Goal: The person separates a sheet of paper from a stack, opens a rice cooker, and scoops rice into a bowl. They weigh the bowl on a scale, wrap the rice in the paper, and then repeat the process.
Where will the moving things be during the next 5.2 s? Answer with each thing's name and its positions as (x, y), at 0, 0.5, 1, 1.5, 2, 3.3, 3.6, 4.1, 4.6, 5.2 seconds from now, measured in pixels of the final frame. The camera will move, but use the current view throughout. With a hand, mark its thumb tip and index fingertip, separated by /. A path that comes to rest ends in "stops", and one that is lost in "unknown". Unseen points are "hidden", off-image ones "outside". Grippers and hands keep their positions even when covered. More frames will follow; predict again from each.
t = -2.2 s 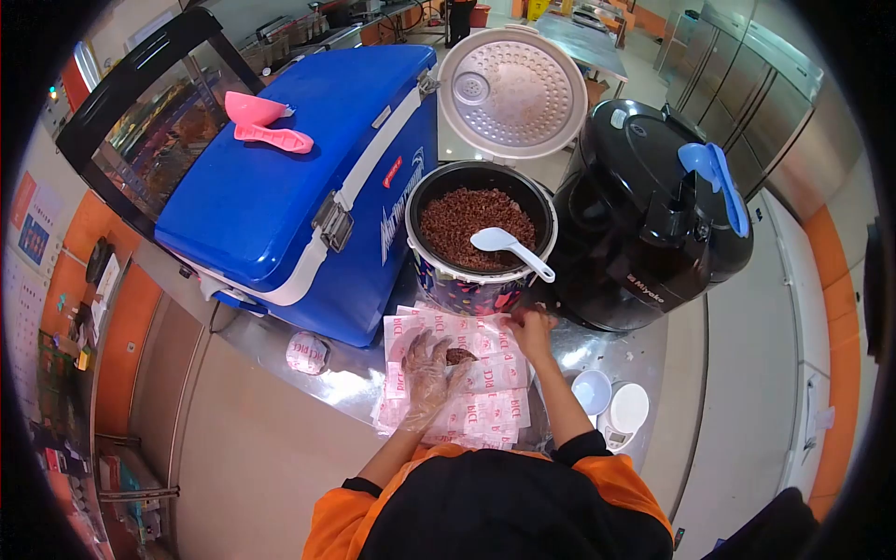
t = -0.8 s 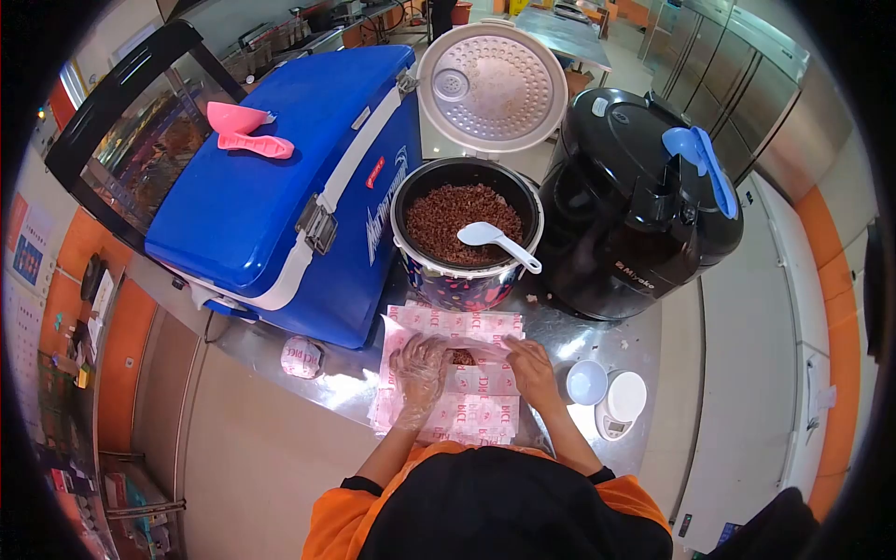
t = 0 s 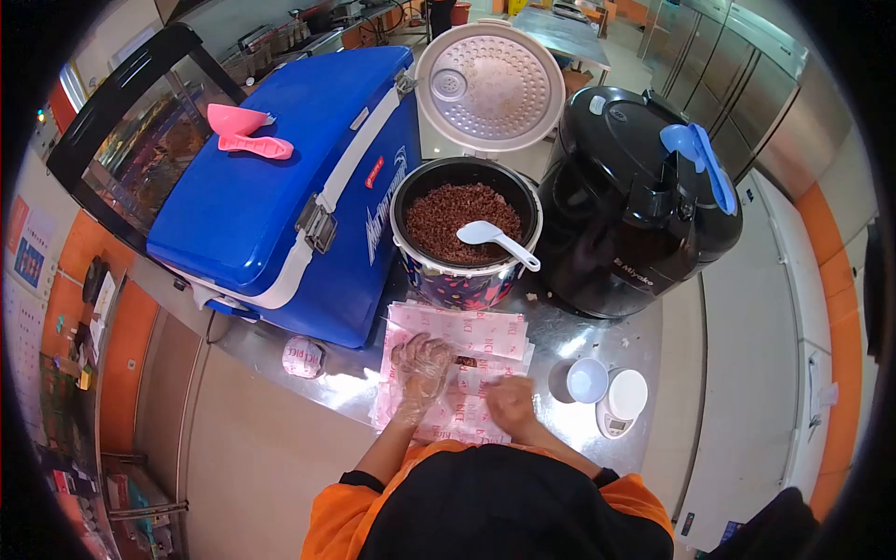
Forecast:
pink-printed paper sheet wrapping a rice portion: (461, 372) (452, 374) (453, 373) (452, 374) (452, 369) (451, 373) (451, 377) (450, 373) (443, 383) (437, 395)
left hand: (450, 362)/(447, 349) (440, 384)/(455, 370) (430, 381)/(448, 362) (423, 388)/(429, 372) (414, 374)/(415, 365) (427, 377)/(423, 366) (418, 389)/(425, 366) (448, 407)/(434, 357) (454, 414)/(440, 386) (450, 424)/(455, 413)
right hand: (489, 396)/(488, 387) (471, 399)/(463, 378) (490, 384)/(488, 378) (486, 396)/(481, 380) (494, 366)/(493, 350) (478, 378)/(483, 365) (476, 385)/(480, 375) (477, 367)/(477, 349) (474, 369)/(457, 367) (458, 381)/(442, 371)

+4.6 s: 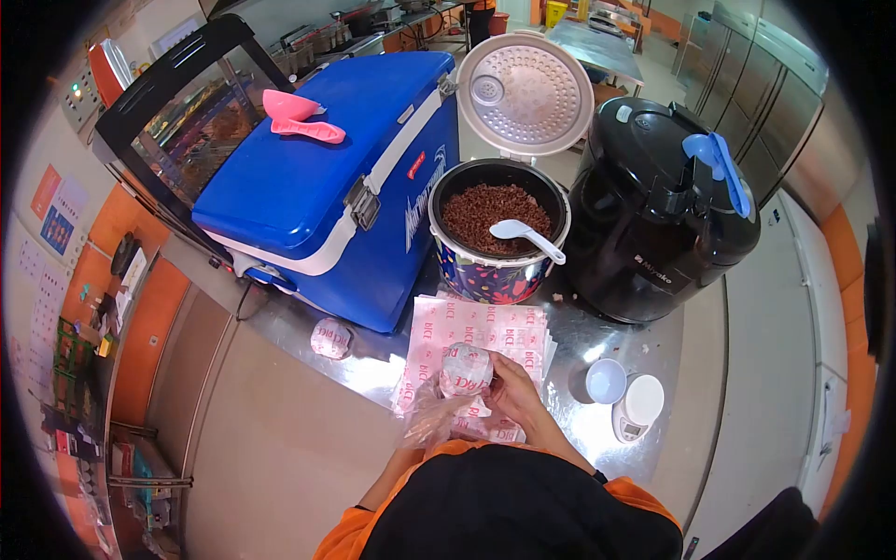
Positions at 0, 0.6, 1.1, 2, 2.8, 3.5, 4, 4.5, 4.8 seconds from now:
pink-printed paper sheet wrapping a rice portion: (466, 370) (459, 381) (465, 386) (367, 352) (318, 329) stops
rice ball wrapped in pink-printed paper: (332, 337) (332, 337) (332, 337) (332, 337) (291, 316) stops
small white plastic bowl: (606, 379) (606, 379) (606, 379) (606, 379) (606, 379) (600, 384) (424, 298) (433, 276) (430, 267)
white rice paddle: (526, 235) (526, 235) (526, 235) (526, 235) (526, 235) (526, 235) (522, 229) (520, 208) (484, 219)
left hand: (474, 398)/(463, 371) (470, 408)/(475, 401) (436, 374)/(462, 374) (361, 345)/(358, 338) (332, 318)/(310, 299) (502, 360)/(503, 343) (392, 284)/(427, 281) (410, 250)/(424, 250) (420, 249)/(427, 240)
right hand: (497, 358)/(481, 356) (481, 366)/(466, 356) (483, 367)/(468, 361) (441, 392)/(434, 362) (444, 386)/(438, 354) (564, 389)/(584, 353) (532, 231)/(536, 224) (521, 202)/(528, 197) (486, 219)/(489, 211)

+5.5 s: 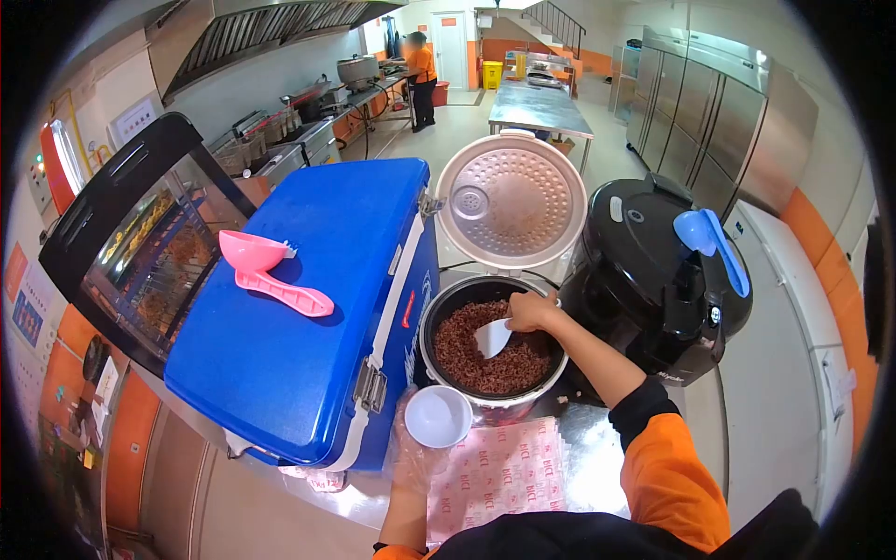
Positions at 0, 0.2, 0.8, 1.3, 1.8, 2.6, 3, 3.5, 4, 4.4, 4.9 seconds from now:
small white plastic bowl: (438, 417) (432, 421) (455, 430) (461, 434) (458, 434) (437, 434) (444, 358) (498, 325) (473, 315) (478, 326) (459, 331)
white rice paddle: (503, 330) (500, 328) (485, 330) (483, 333) (488, 350) (500, 337) (518, 294) (507, 280) (531, 268) (508, 324) (509, 321)
left hand: (418, 395)/(434, 389) (412, 415)/(428, 400) (438, 416)/(445, 411) (437, 414)/(453, 411) (439, 417)/(448, 410) (401, 411)/(444, 405) (411, 339)/(427, 332) (473, 295)/(488, 299) (444, 300)/(475, 298) (450, 305)/(480, 298) (422, 311)/(454, 302)
right hand: (516, 325)/(516, 318) (507, 328)/(509, 320) (489, 333)/(486, 324) (483, 338)/(482, 332) (489, 348)/(489, 346) (497, 340)/(498, 340) (523, 295)/(532, 303) (495, 285)/(499, 280) (548, 286)/(552, 266) (533, 341)/(517, 328) (539, 332)/(527, 308)

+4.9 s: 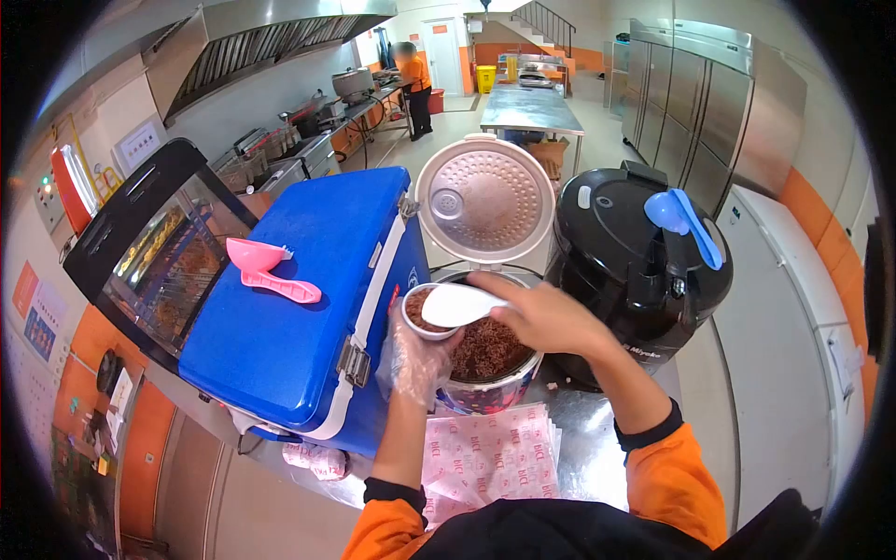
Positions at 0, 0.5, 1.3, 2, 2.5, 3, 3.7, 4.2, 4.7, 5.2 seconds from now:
small white plastic bowl: (431, 314) (420, 409) (425, 396) (421, 364) (474, 297) (472, 308) (467, 317) (469, 318) (471, 314) (449, 311)
white rice paddle: (477, 304) (480, 313) (464, 332) (492, 303) (491, 293) (529, 277) (496, 326) (490, 296) (504, 291) (510, 326)
left hand: (401, 299)/(430, 290) (388, 387)/(410, 375) (397, 372)/(415, 371) (381, 349)/(413, 342) (455, 282)/(494, 284) (440, 293)/(466, 286) (440, 298)/(468, 295) (440, 290)/(471, 294) (441, 293)/(469, 295) (422, 291)/(454, 290)
right hand: (497, 308)/(488, 289) (485, 311)/(488, 307) (465, 329)/(467, 326) (498, 297)/(506, 304) (503, 322)/(510, 311) (555, 303)/(547, 279) (521, 335)/(507, 329) (510, 297)/(498, 292) (527, 295)/(511, 286) (538, 340)/(523, 324)

